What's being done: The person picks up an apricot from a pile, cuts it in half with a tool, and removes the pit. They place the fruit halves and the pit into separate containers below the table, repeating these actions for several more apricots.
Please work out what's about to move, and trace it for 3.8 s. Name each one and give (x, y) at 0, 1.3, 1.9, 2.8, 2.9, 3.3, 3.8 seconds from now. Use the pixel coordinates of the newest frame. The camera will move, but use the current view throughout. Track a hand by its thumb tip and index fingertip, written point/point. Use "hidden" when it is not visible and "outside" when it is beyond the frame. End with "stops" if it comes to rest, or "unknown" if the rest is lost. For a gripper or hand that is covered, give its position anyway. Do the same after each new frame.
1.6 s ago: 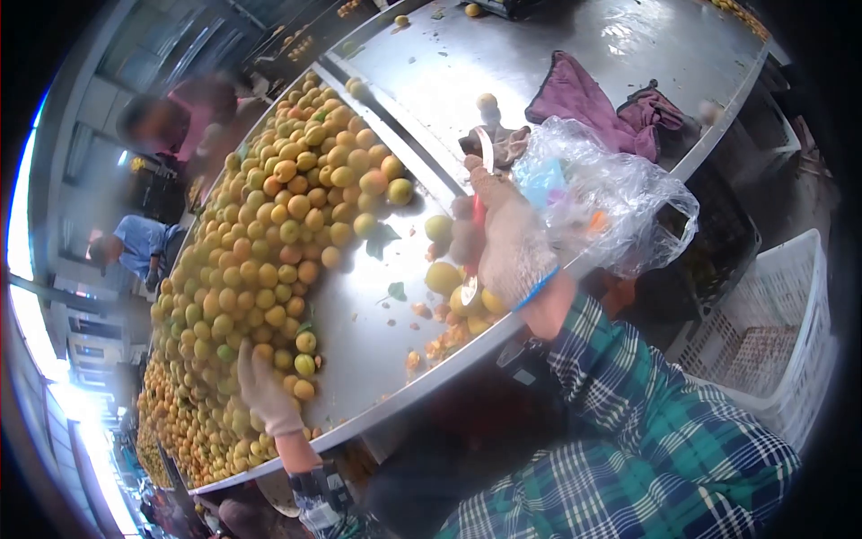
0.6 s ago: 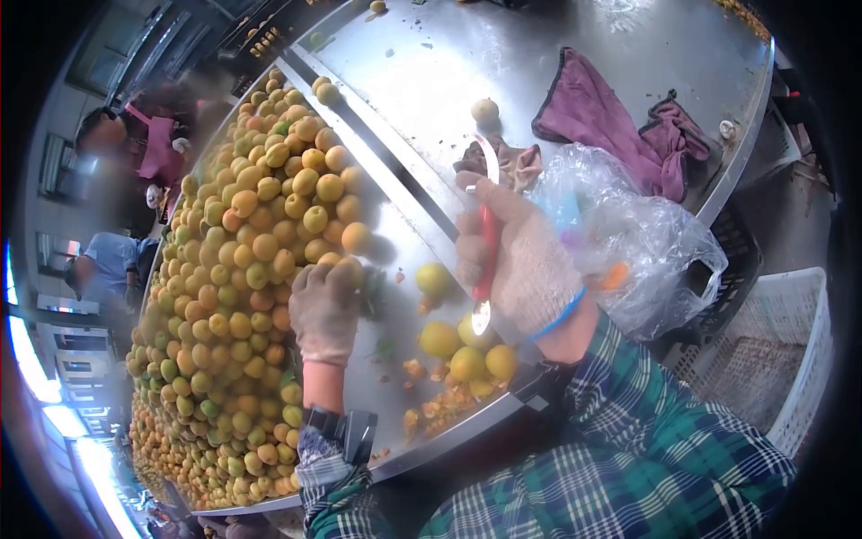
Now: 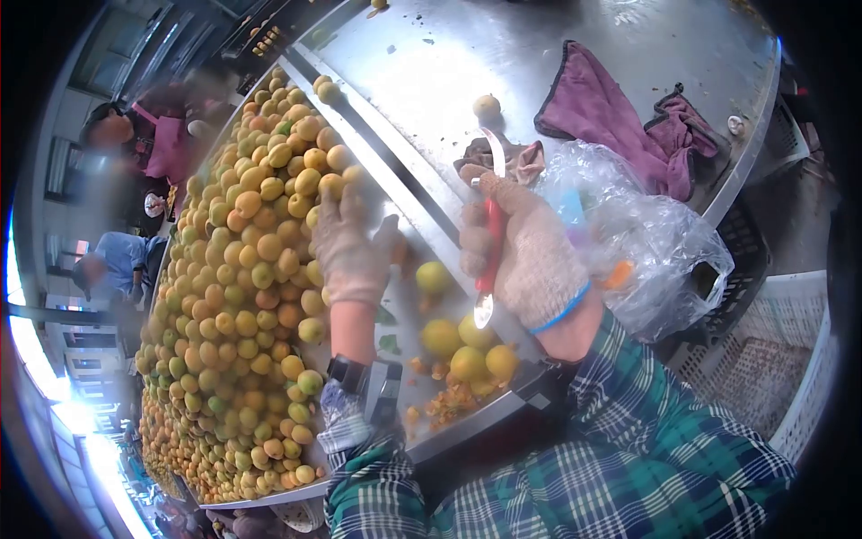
red-handled knife with spoon end: (492, 229) (505, 222) (494, 271) (482, 298) (472, 307) (375, 420) (364, 447)
orange-yellow apricot: hidden hidden hidden (308, 392) (309, 401) (335, 434) (353, 448)
left hand: (384, 218)/(348, 193) (357, 284)/(352, 255) (337, 384)/(304, 356) (299, 398)/(294, 380) (295, 404)/(302, 384) (300, 442)/(329, 409) (318, 443)/(348, 423)
right hand: (489, 180)/(469, 178) (512, 186)/(490, 183) (497, 240)/(466, 222) (467, 289)/(448, 251) (455, 275)/(432, 263) (387, 442)/(368, 400) (374, 465)/(352, 424)

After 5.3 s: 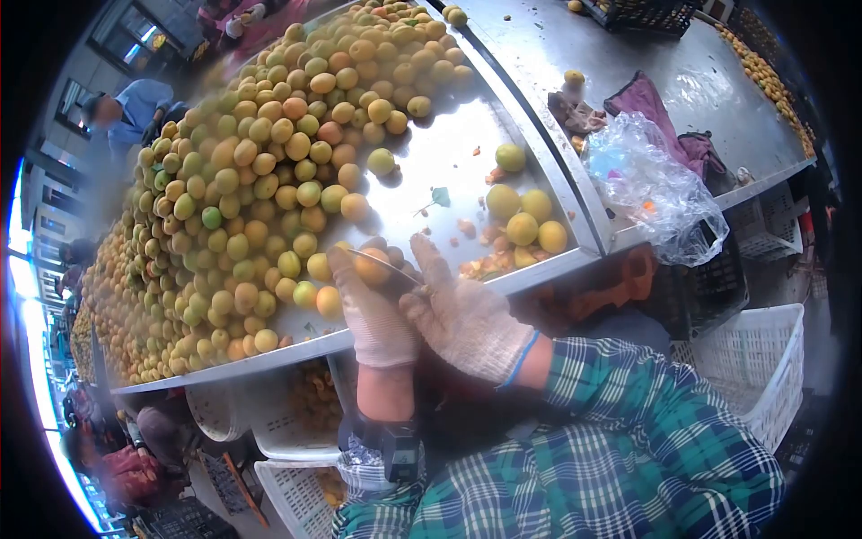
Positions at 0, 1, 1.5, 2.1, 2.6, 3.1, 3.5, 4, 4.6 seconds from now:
red-handled knife with spoon end: (415, 283) (399, 259) (415, 269) (449, 289) (439, 294) (454, 275) (444, 295) (402, 362) (459, 346)
orange-yellow apricot: (372, 265) (385, 282) (393, 291) (420, 307) (417, 312) (436, 302) (422, 287) (371, 316) (377, 331)
left hand: (328, 253)/(377, 246) (381, 260)/(401, 245) (409, 282)/(418, 277) (440, 308)/(428, 291) (439, 314)/(431, 296) (425, 318)/(427, 292) (401, 307)/(398, 268) (340, 289)/(371, 258) (331, 304)/(385, 299)
right hand: (414, 301)/(428, 241) (408, 300)/(416, 241) (433, 310)/(436, 251) (448, 327)/(457, 289) (437, 321)/(439, 313) (439, 301)/(446, 284) (414, 329)/(421, 271) (388, 362)/(369, 328) (427, 300)/(399, 243)

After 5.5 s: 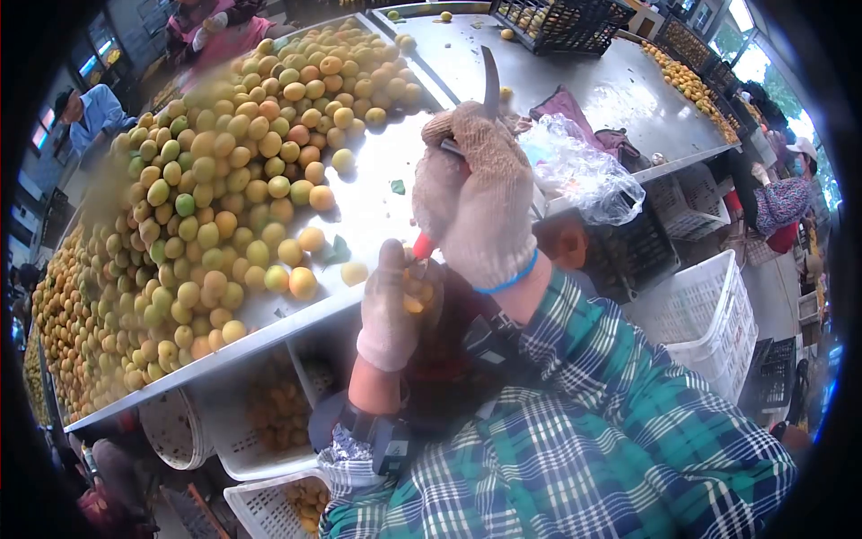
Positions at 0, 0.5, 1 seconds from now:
red-handled knife with spoon end: (454, 175) (442, 208) hidden
orange-yellow apricot: (416, 292) (416, 302) (382, 270)
left hand: (382, 247)/(422, 272) (384, 245)/(426, 285) (343, 238)/(392, 245)
right hand: (453, 131)/(439, 142) (458, 130)/(446, 152) (381, 254)/(380, 234)

